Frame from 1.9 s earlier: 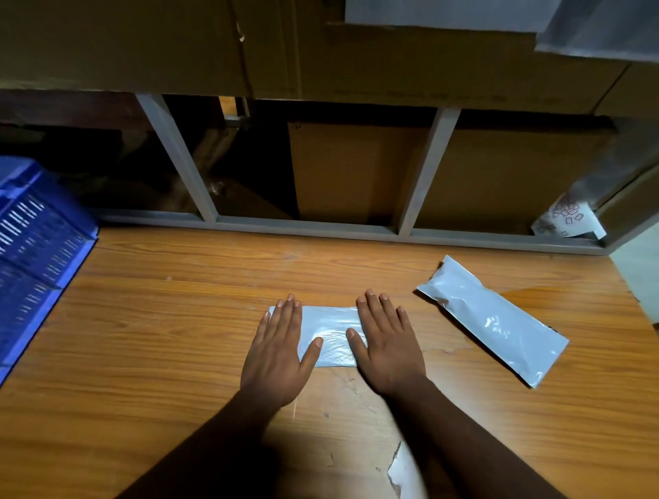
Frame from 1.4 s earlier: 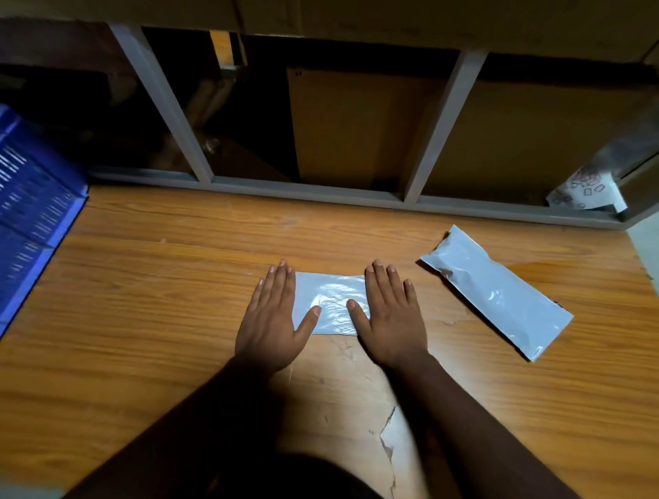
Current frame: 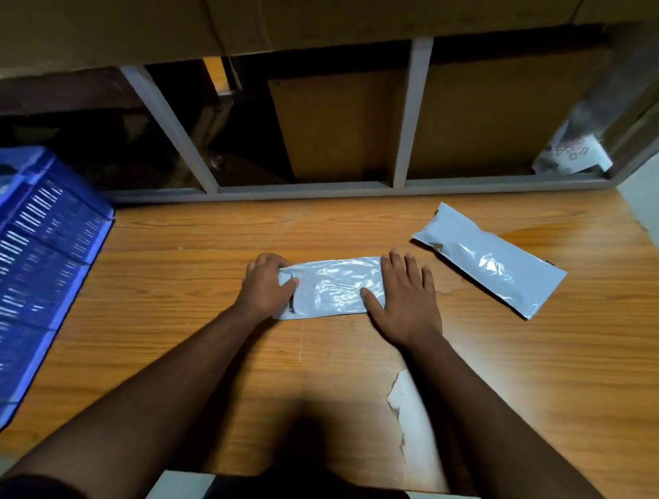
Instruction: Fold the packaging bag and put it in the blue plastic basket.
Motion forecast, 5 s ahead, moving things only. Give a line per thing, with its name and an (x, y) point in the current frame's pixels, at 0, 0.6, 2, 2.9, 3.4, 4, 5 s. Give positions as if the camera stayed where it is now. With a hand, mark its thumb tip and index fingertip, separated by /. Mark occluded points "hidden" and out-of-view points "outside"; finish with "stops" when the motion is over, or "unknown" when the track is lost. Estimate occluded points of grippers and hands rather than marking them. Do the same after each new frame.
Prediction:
light gray plastic packaging bag: (335, 287) (150, 280) outside hidden hidden hidden hidden
light gray plastic packaging bag: (490, 261) (490, 261) (490, 261) (490, 261) (490, 261) (484, 252) (273, 306)
left hand: (294, 278)/(289, 267) (104, 289)/(106, 260) outside outside (213, 285)/(226, 276) (416, 287)/(423, 284) (252, 296)/(255, 277)
right hand: (368, 288)/(388, 256) (211, 260)/(207, 254) outside outside (242, 280)/(238, 279) (444, 285)/(491, 237) (260, 298)/(267, 284)

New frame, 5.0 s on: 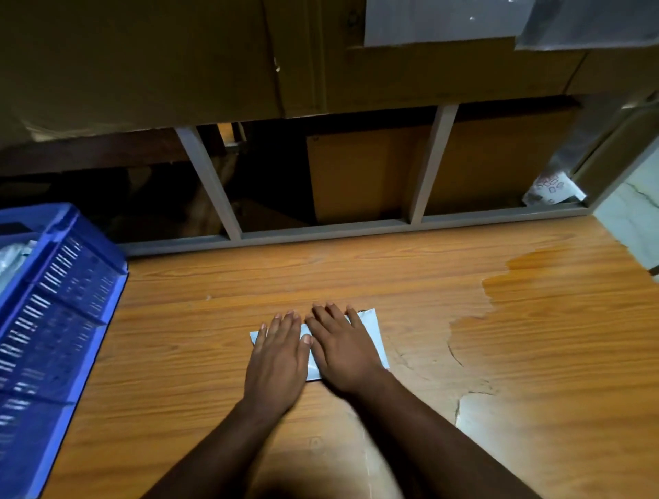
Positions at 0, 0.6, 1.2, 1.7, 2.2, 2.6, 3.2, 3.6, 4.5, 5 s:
left hand: (305, 338)/(297, 319) (299, 340)/(295, 320) (299, 338)/(294, 316) (301, 343)/(280, 315) (296, 334)/(293, 311) (301, 336)/(300, 316) (295, 341)/(273, 308) (298, 345)/(295, 320) (298, 354)/(293, 326) (299, 358)/(276, 325)
right hand: (311, 340)/(310, 325) (311, 339)/(308, 318) (311, 338)/(309, 313) (330, 331)/(336, 302) (321, 323)/(322, 303) (308, 332)/(308, 309) (336, 336)/(350, 303) (315, 343)/(320, 315) (311, 354)/(311, 325) (325, 352)/(342, 315)

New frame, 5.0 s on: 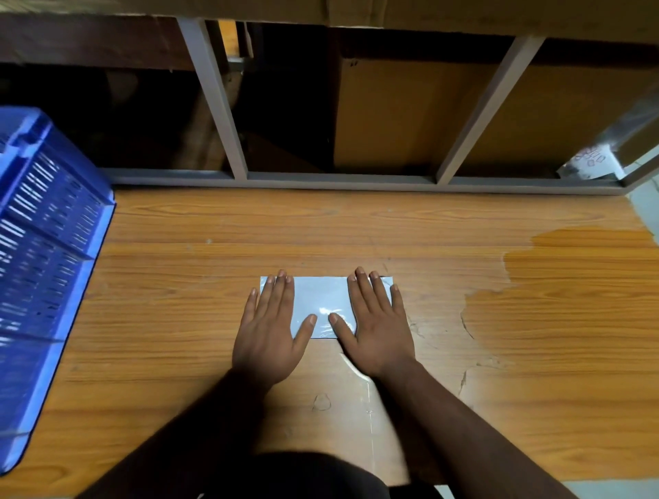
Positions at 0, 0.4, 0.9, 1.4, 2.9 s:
light gray plastic packaging bag: (325, 307) (327, 307) (317, 327) (126, 310) outside
left hand: (309, 317)/(285, 280) (295, 304)/(282, 276) (275, 309)/(279, 307) (48, 354)/(53, 331) outside
right hand: (338, 315)/(357, 277) (365, 303)/(368, 280) (338, 316)/(338, 283) (184, 280)/(174, 267) outside

